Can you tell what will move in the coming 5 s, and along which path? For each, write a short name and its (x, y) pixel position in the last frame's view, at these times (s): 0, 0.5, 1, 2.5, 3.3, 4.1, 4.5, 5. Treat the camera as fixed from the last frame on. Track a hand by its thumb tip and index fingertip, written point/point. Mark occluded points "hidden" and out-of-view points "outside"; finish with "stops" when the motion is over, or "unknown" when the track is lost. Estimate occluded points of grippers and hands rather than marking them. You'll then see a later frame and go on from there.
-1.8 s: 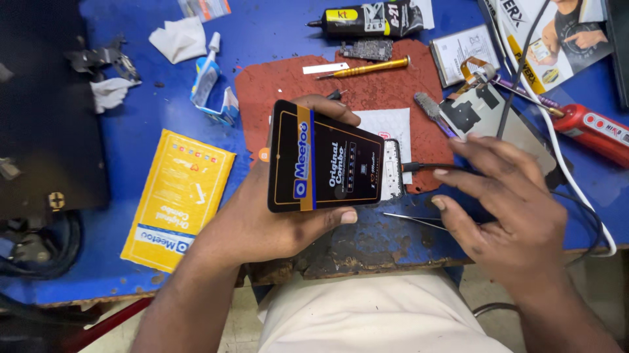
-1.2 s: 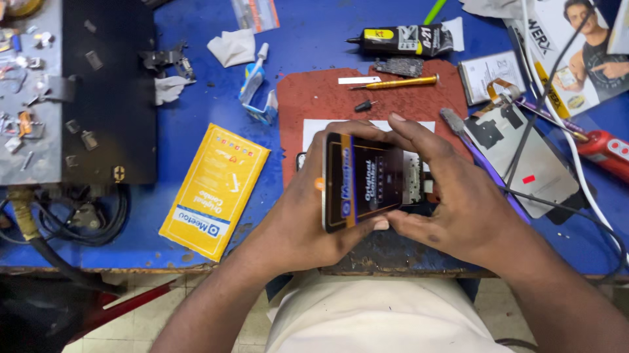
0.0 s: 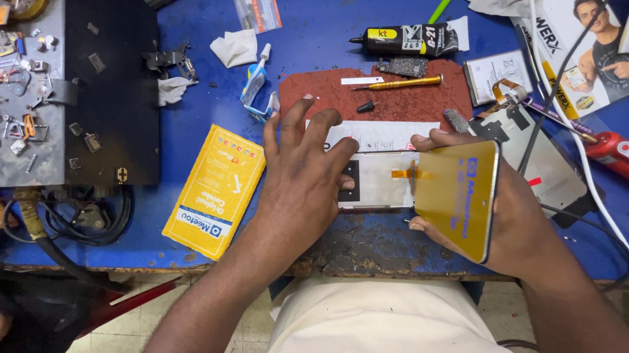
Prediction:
phone display with Meetoo film: (456, 198) (430, 197) (378, 195) (416, 196) (362, 193) (360, 191) stops
phone body frame: (366, 180) (366, 180) (366, 180) (366, 180) (364, 189) (361, 191) (361, 192) (359, 196)
left hand: (345, 180)/(352, 150) (343, 178)/(353, 150) (344, 185)/(354, 152) (399, 172)/(409, 129) (335, 239)/(315, 151) (329, 229)/(315, 155) (329, 229)/(319, 158) (325, 227)/(321, 156)
right hand: (416, 230)/(436, 139) (409, 228)/(426, 141) (397, 233)/(406, 141) (416, 228)/(424, 146) (411, 228)/(422, 142) (411, 225)/(423, 143) (410, 225)/(425, 146) (411, 232)/(392, 192)

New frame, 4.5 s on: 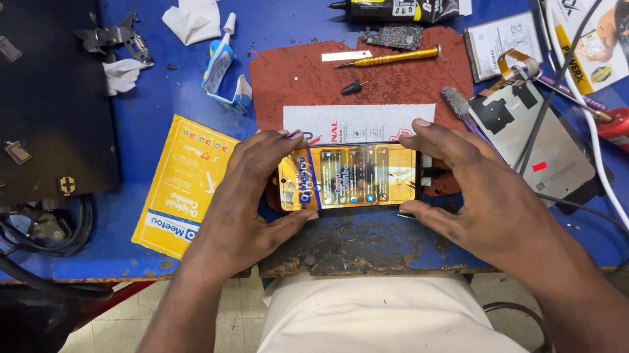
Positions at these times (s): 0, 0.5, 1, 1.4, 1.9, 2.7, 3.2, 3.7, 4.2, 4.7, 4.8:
phone display with Meetoo film: (348, 176) (344, 179) (349, 180) (348, 182) (362, 189) (423, 151) (422, 160) (401, 208) (403, 203) (392, 150) (392, 141)
phone body frame: (350, 175) (345, 179) (350, 180) (350, 181) (365, 178) hidden hidden (409, 195) (406, 193) hidden hidden
black charging cable: (575, 205) (575, 205) hidden hidden hidden (513, 270) (511, 275) hidden hidden hidden hidden
left hand: (315, 218)/(297, 141) (310, 216)/(300, 138) (307, 198)/(269, 118) (302, 193)/(270, 119) (310, 201)/(234, 129) (365, 148)/(381, 105) (370, 159)/(383, 114) (365, 214)/(381, 173) (334, 191)/(332, 159) (375, 167)/(363, 108) (390, 158)/(381, 103)
right hand: (405, 210)/(422, 121) (406, 217)/(385, 174) (407, 216)/(392, 184) (397, 201)/(396, 150) (415, 194)/(420, 168) (469, 175)/(471, 157) (463, 186)/(463, 149) (442, 218)/(450, 203) (448, 224)/(459, 201) (455, 178)/(451, 156) (453, 172)/(447, 150)

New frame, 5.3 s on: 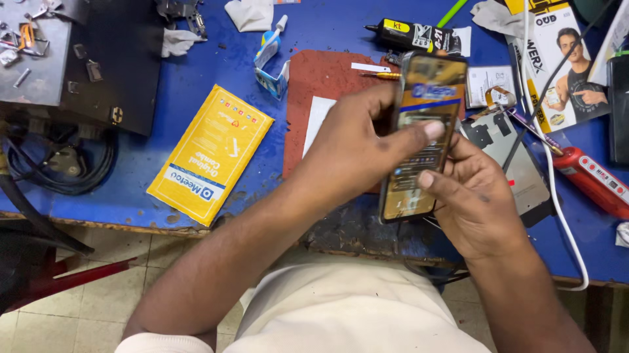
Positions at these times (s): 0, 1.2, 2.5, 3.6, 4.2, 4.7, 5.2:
phone display with Meetoo film: (421, 137) (478, 154) (413, 178) (417, 179) (364, 202) (307, 190) (317, 193)
black charging cable: hidden hidden (458, 280) (420, 276) (405, 287) hidden hidden
left hand: (429, 128)/(429, 109) (416, 193)/(418, 167) (414, 163)/(413, 134) (338, 125)/(364, 115) (371, 184)/(379, 117) (277, 158)/(284, 122) (285, 156)/(295, 126)
right hand: (421, 175)/(420, 136) (478, 169)/(486, 146) (448, 169)/(454, 143) (425, 175)/(444, 136) (373, 200)/(394, 121) (351, 214)/(359, 162) (359, 218)/(357, 179)

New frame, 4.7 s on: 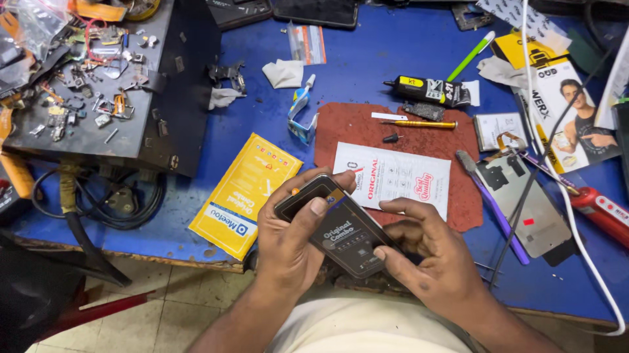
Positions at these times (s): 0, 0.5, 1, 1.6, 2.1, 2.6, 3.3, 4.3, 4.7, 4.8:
phone display with Meetoo film: (339, 230) (347, 233) (367, 213) (383, 205) (388, 207) (392, 210) (370, 202) (400, 204) stops
black and yellow glue tube: (434, 91) (434, 91) (434, 91) (434, 91) (434, 91) (434, 91) (434, 91) (431, 98) (460, 108) (458, 148)
small black glue cap: (391, 138) (391, 138) (391, 138) (391, 138) (391, 138) (391, 138) (391, 138) (376, 129) (367, 124) (369, 147)
left hand: (321, 202)/(325, 171) (327, 200)/(334, 174) (350, 184)/(359, 166) (376, 172)/(385, 144) (383, 175)/(391, 143) (390, 188)/(396, 146) (357, 174)/(352, 147) (393, 137)/(401, 130) (368, 136)/(366, 115) (363, 151)/(366, 135)
right hand: (381, 254)/(387, 206) (388, 258)/(385, 221) (406, 242)/(413, 198) (419, 238)/(431, 193) (419, 236)/(420, 200) (423, 239)/(426, 203) (382, 258)/(415, 194) (425, 110)/(425, 74) (449, 127)/(455, 87) (447, 168)/(453, 126)

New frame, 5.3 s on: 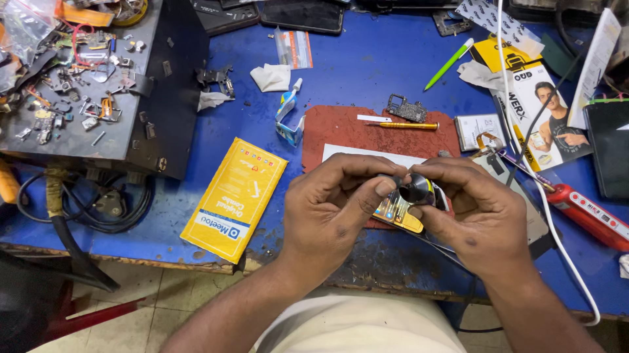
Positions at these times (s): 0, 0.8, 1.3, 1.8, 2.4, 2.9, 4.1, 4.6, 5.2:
phone display with Meetoo film: (388, 206) (388, 206) (388, 206) (388, 206) (388, 206) (388, 206) (388, 206) (375, 200) (380, 201)
black and yellow glue tube: (425, 192) (425, 193) (425, 196) (426, 198) (428, 109) (404, 92) (411, 94) stops
small black glue cap: (395, 181) (393, 179) (387, 182) (389, 187) (391, 91) (365, 69) stops
green rubber band: hidden hidden hidden hidden hidden (193, 186) (381, 198) (389, 157) (419, 163)
black charging cable: (505, 280) (505, 280) (505, 280) (505, 280) (505, 280) (505, 280) (505, 280) (505, 280) (487, 291)
left hand: (385, 187)/(389, 172) (383, 181)/(385, 167) (378, 182)/(380, 169) (370, 187)/(370, 175) (324, 219)/(320, 190) (187, 198)/(179, 192) (314, 216)/(329, 201) (288, 189)/(273, 163) (357, 207)/(341, 165)
right hand: (418, 209)/(423, 169) (416, 213)/(424, 172) (418, 215)/(423, 177) (414, 211)/(426, 181) (406, 133)/(417, 100) (387, 100)/(387, 86) (393, 218)/(373, 193) (388, 217)/(392, 156) (409, 230)/(407, 159)

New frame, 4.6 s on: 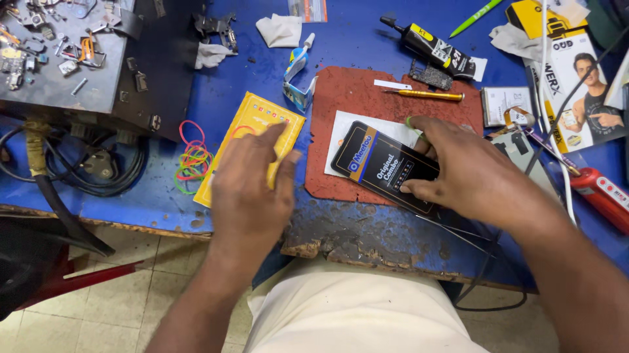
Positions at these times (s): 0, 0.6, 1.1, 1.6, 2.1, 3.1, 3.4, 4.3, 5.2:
phone display with Meetoo film: (391, 170) (403, 170) (413, 176) (390, 141) (365, 145) (323, 157) (334, 155) (365, 164) (373, 140)
green rubber band: (410, 123) (450, 130) (464, 151) (464, 151) (510, 140) (457, 149) (441, 152) hidden (445, 185)
crumpled grey-white wiping cloth: (514, 41) (514, 41) (514, 41) (514, 41) (514, 41) (509, 36) (427, 181) (533, 143) (422, 186)
black charging cable: (491, 308) (511, 271) (481, 297) (491, 293) (510, 268) (483, 261) (479, 253) (499, 272) (509, 217)
left hand: (299, 153)/(283, 122) (381, 175)/(364, 127) (412, 166)/(409, 143) (383, 141)/(373, 102) (390, 156)/(380, 123) (347, 166)/(331, 135) (354, 162)/(341, 129) (386, 170)/(377, 135) (398, 141)/(391, 117)
right hand: (403, 189)/(412, 122) (432, 203)/(436, 124) (439, 208)/(456, 143) (439, 191)/(455, 146) (494, 169)/(499, 134) (528, 34)/(524, 29) (449, 178)/(454, 159) (543, 138)/(533, 132) (438, 195)/(446, 186)

